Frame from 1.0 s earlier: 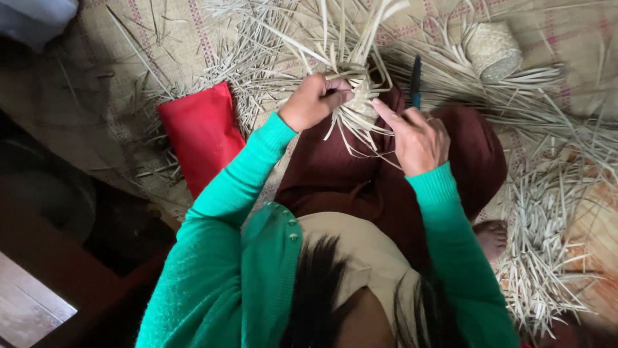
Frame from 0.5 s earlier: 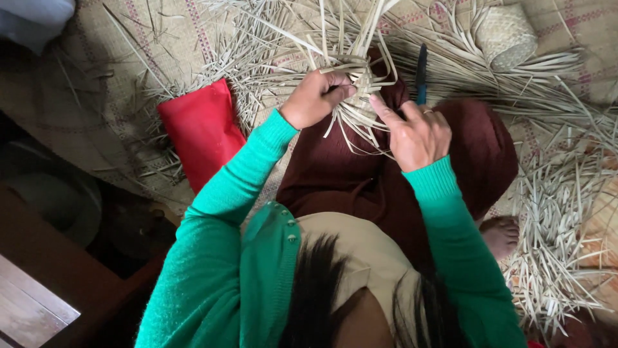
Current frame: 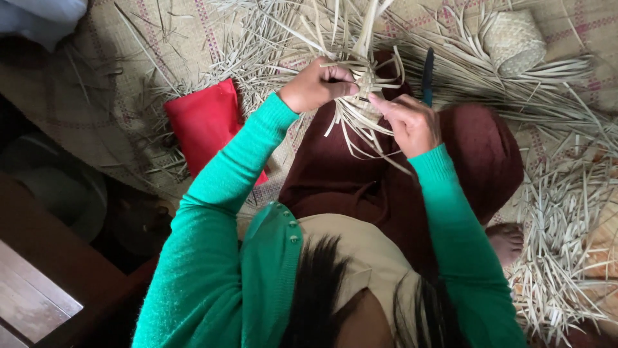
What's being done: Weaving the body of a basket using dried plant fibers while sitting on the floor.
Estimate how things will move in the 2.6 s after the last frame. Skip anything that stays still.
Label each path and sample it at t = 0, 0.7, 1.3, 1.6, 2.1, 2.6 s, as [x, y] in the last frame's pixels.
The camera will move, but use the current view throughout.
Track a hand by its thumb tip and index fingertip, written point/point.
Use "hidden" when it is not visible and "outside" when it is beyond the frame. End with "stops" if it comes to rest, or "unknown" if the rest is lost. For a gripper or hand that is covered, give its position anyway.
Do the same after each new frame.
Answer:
left hand: [355, 91]/[355, 95] [357, 92]/[356, 99] [350, 93]/[358, 81] [349, 102]/[354, 99] [355, 94]/[351, 91] [348, 105]/[345, 107]
right hand: [387, 112]/[372, 95] [384, 110]/[372, 98] [382, 107]/[379, 99] [375, 112]/[376, 107] stops

